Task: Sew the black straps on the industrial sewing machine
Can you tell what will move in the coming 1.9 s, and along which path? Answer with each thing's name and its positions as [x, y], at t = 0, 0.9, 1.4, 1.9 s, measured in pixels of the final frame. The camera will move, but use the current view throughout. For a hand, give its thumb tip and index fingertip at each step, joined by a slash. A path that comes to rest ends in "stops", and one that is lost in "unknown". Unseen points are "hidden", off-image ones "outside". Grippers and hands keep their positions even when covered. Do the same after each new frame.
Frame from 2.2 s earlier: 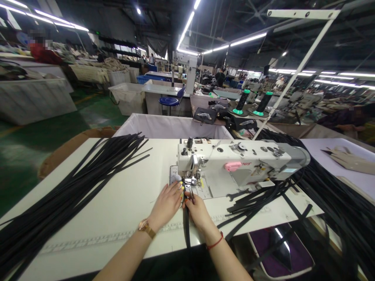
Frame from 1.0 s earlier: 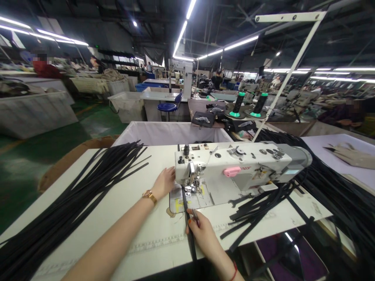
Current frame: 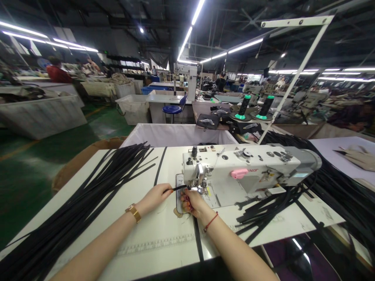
black strap: [159, 168] [153, 177] [141, 239] [124, 254]
small thread snips: [188, 201] [183, 201] [206, 204] [203, 209]
left hand: [172, 190]/[171, 194] [161, 204]/[159, 211] [112, 255]/[112, 267] [86, 273]/outside
right hand: [184, 189]/[184, 194] [174, 201]/[174, 201] [191, 201]/[190, 211] [189, 206]/[188, 209]

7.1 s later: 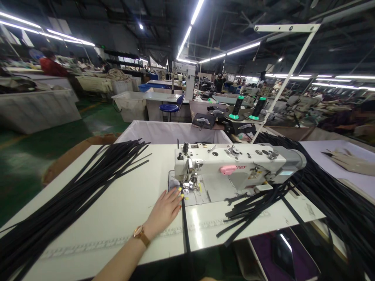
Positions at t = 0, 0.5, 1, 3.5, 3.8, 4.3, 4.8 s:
black strap: [185, 225] [185, 226] [184, 226] hidden hidden hidden [166, 159]
left hand: [179, 205]/[184, 197] [179, 205]/[184, 196] [180, 208]/[183, 198] [179, 205]/[184, 196] [177, 203]/[182, 194] [181, 178]/[184, 180] [178, 183]/[177, 183]

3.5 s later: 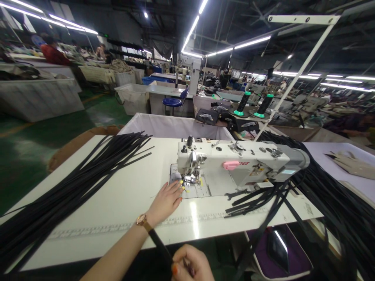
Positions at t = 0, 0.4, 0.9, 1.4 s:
left hand: [180, 197]/[185, 189] [179, 195]/[183, 186] [183, 172]/[185, 173] [180, 176]/[179, 176]

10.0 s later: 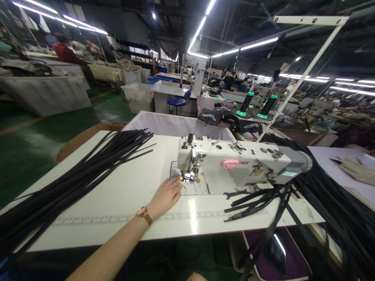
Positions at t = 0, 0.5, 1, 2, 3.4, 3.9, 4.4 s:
black strap: hidden hidden [185, 227] [186, 216] [185, 204] stops
small thread snips: hidden hidden hidden [190, 192] [193, 208] hidden hidden
left hand: [179, 191]/[184, 185] [179, 191]/[185, 184] [179, 189]/[183, 182] [178, 190]/[184, 183] [176, 183]/[183, 179] [180, 159]/[178, 158] [168, 166]/[165, 170]

